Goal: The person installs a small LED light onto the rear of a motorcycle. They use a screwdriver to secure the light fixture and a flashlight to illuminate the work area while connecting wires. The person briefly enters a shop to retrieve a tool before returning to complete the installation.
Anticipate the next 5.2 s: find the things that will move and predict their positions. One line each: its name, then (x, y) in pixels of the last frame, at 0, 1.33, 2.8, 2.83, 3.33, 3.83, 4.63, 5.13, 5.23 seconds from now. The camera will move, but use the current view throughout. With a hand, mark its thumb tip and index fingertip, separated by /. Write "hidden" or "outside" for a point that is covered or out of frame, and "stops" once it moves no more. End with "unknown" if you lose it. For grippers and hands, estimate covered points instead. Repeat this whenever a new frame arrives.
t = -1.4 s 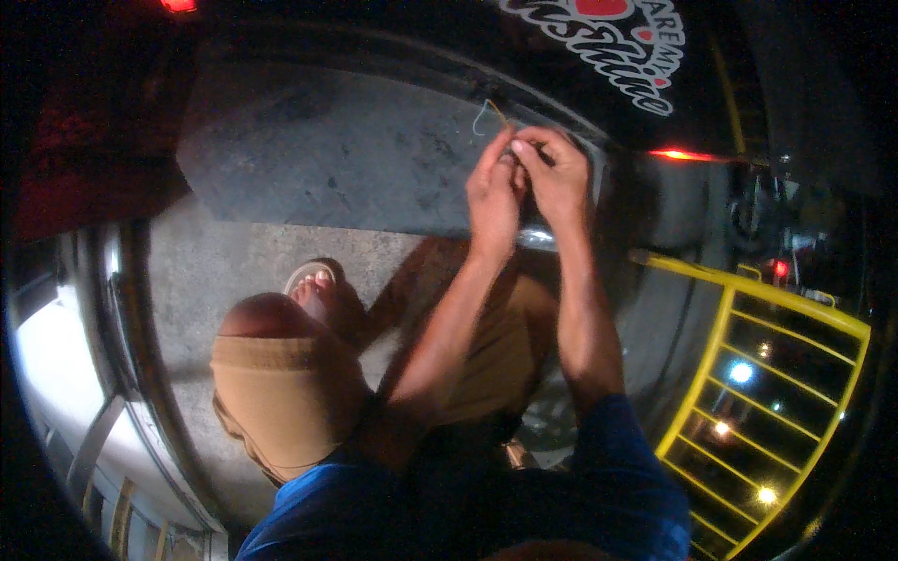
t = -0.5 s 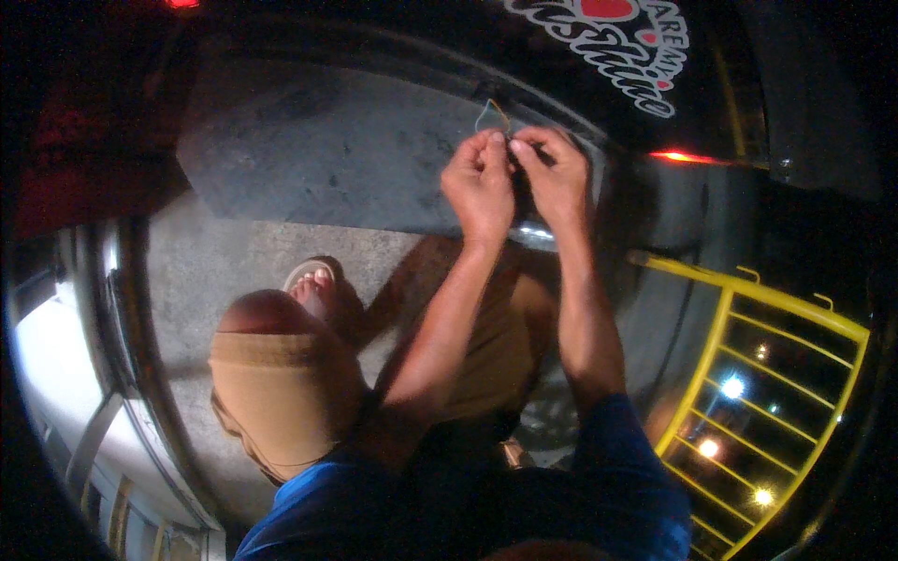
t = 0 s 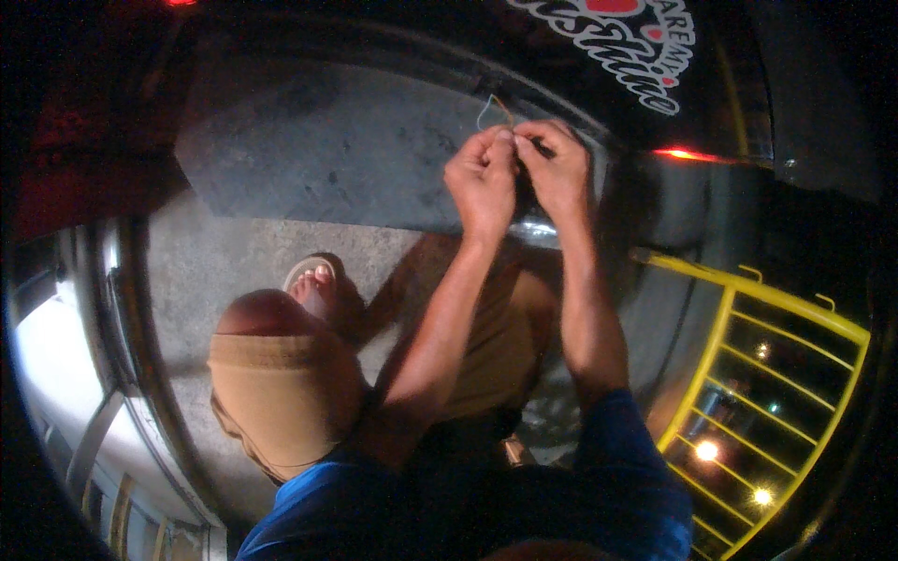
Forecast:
left hand: (503, 134)/(509, 133) (474, 127)/(480, 125) (482, 134)/(488, 137) stops
right hand: (520, 140)/(521, 131) (506, 141)/(508, 132) (507, 142)/(507, 134) (507, 142)/(508, 133) (505, 143)/(507, 135) (507, 140)/(510, 133) (503, 145)/(502, 139) (499, 140)/(498, 134) (503, 136)/(501, 135)

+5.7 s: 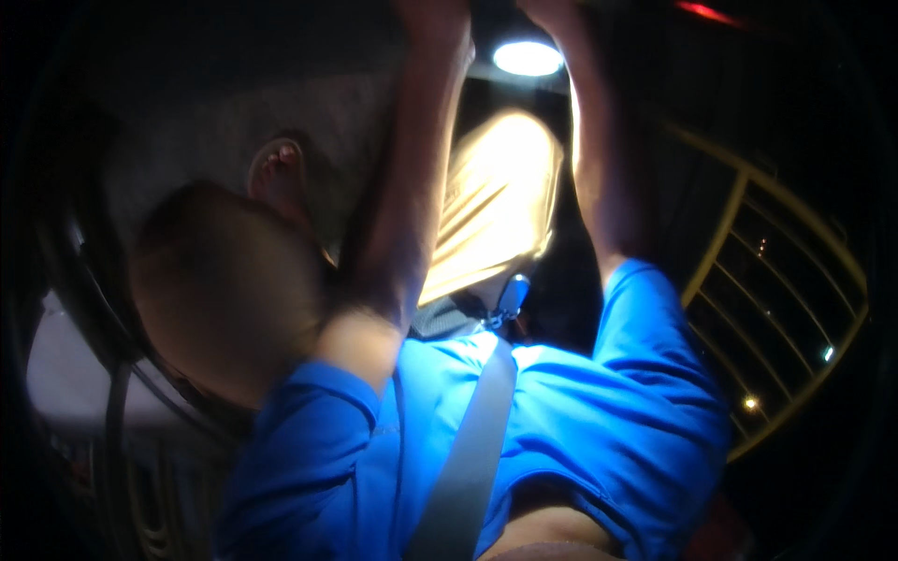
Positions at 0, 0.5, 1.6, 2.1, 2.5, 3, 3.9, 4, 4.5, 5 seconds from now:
round LED light with black cable: (528, 53) (540, 51) (555, 44) (565, 44) (560, 41) (559, 42) (570, 38) stops
left hand: outside outside outside outside outside outside (620, 38)/(589, 63) (651, 74)/(617, 90) (573, 15)/(564, 44) (687, 157)/(667, 156)
right hand: outside outside outside outside outside outside (537, 133)/(548, 118) (538, 140)/(546, 124) (577, 123)/(577, 118) (541, 181)/(541, 169)

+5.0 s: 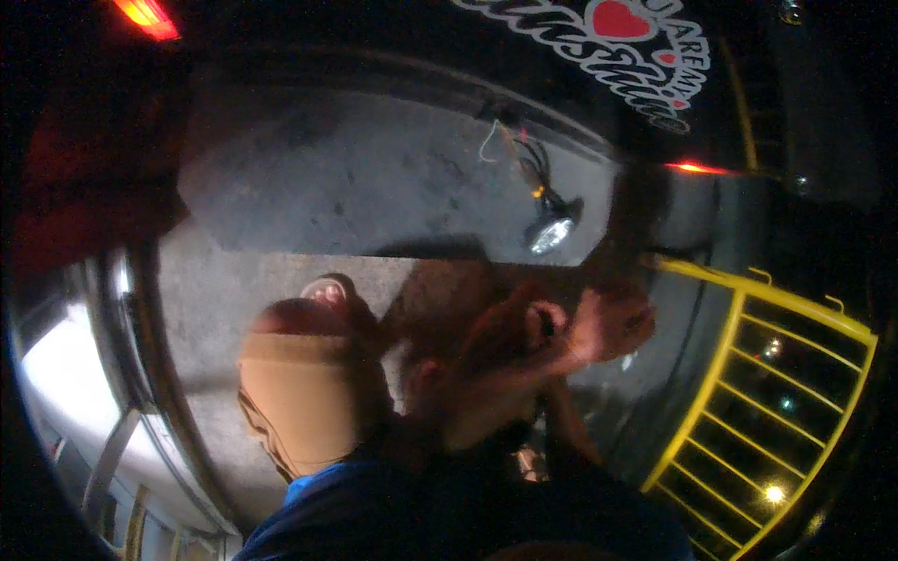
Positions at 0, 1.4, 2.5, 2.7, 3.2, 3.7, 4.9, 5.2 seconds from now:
right hand: (534, 342)/(535, 332) outside outside outside outside outside outside outside

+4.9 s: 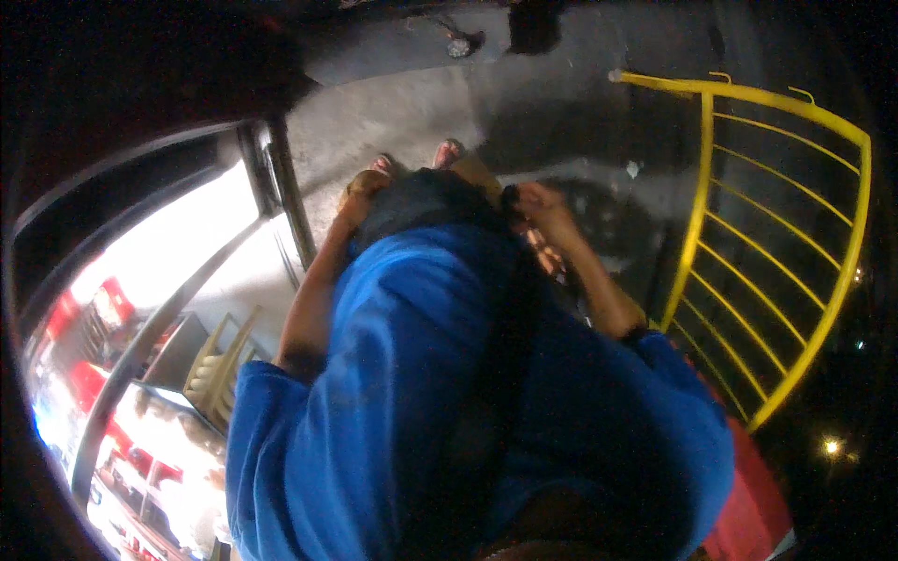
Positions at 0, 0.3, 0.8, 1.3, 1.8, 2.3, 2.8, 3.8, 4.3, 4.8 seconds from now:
round LED light with black cable: (459, 46) (459, 46) (459, 46) (459, 46) (459, 46) (459, 46) (459, 46) (473, 69) (469, 61) (481, 59)
left hand: (381, 191)/(386, 192) (391, 186)/(392, 183) (417, 176)/(418, 171) (462, 142)/(461, 139) (517, 139)/(520, 146) (513, 137)/(515, 145) (508, 130)/(511, 128) (525, 126)/(522, 124) (495, 116)/(496, 115) (437, 27)/(435, 28)
right hand: (515, 205)/(510, 193) (522, 201)/(519, 193) (512, 182)/(513, 166) (552, 112)/(547, 101) (580, 109)/(574, 100) (568, 111)/(563, 101) (491, 68)/(477, 57) (479, 73)/(465, 60) (476, 64)/(463, 53) (484, 61)/(472, 55)

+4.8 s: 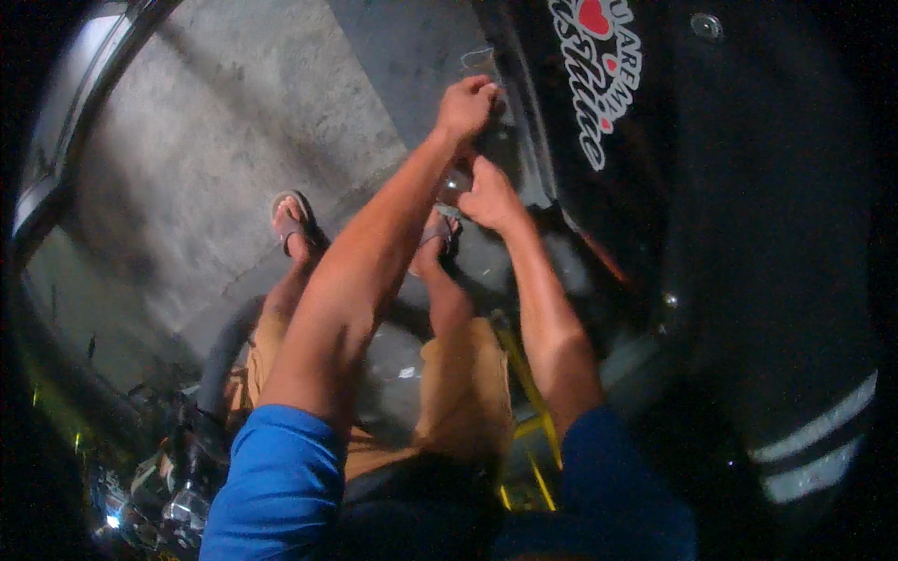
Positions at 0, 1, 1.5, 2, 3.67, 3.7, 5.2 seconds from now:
round LED light with black cable: (455, 184) (449, 162) (447, 166) (446, 163) (458, 169) stops
black and yellow utility knife: hidden hidden hidden hidden (517, 115) (520, 113) (498, 111)
left hand: (493, 84)/(489, 81) (492, 82)/(493, 85) (487, 74)/(487, 77) (474, 93)/(472, 97) (470, 101)/(462, 95) (470, 95)/(462, 90) (472, 79)/(470, 81)
right hand: (453, 189)/(457, 160) (493, 97)/(495, 94) (493, 92)/(492, 95) (498, 106)/(508, 87) (508, 122)/(511, 107) (505, 121)/(508, 105) (493, 121)/(496, 91)

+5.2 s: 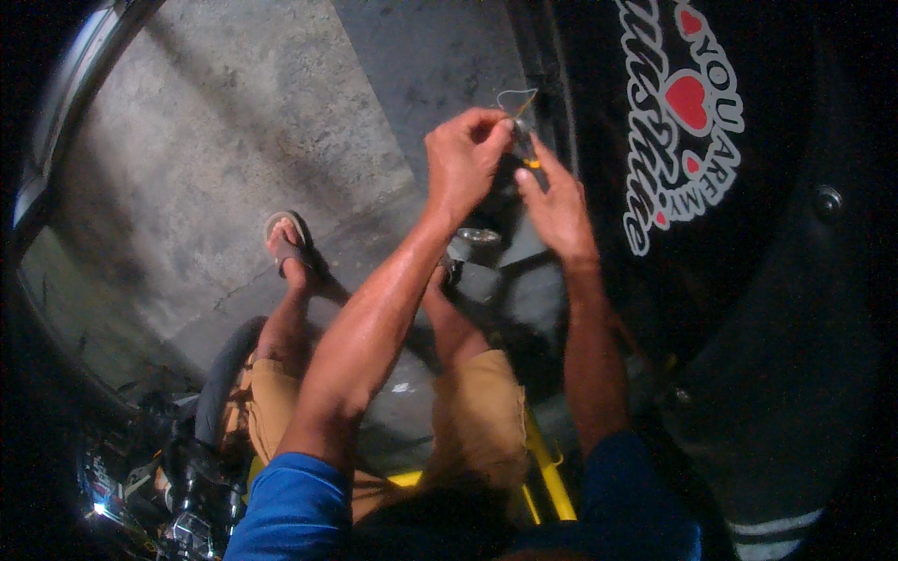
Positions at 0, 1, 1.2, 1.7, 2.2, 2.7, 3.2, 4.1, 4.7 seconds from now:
black and yellow utility knife: (530, 161) (540, 161) (540, 159) (539, 159) (529, 181) (531, 161) (526, 154) (526, 155) (534, 160)
left hand: (506, 122)/(502, 121) (520, 109)/(521, 119) (520, 108)/(520, 116) (521, 109)/(520, 116) (492, 121)/(496, 127) (512, 112)/(512, 104) (505, 105)/(507, 103) (501, 109)/(506, 111) (522, 107)/(523, 120)
right hand: (524, 173)/(530, 135) (532, 169)/(539, 137) (531, 168)/(538, 136) (528, 170)/(531, 136) (522, 193)/(526, 164) (524, 173)/(525, 154) (519, 165)/(520, 147) (517, 165)/(517, 147) (527, 169)/(535, 145)

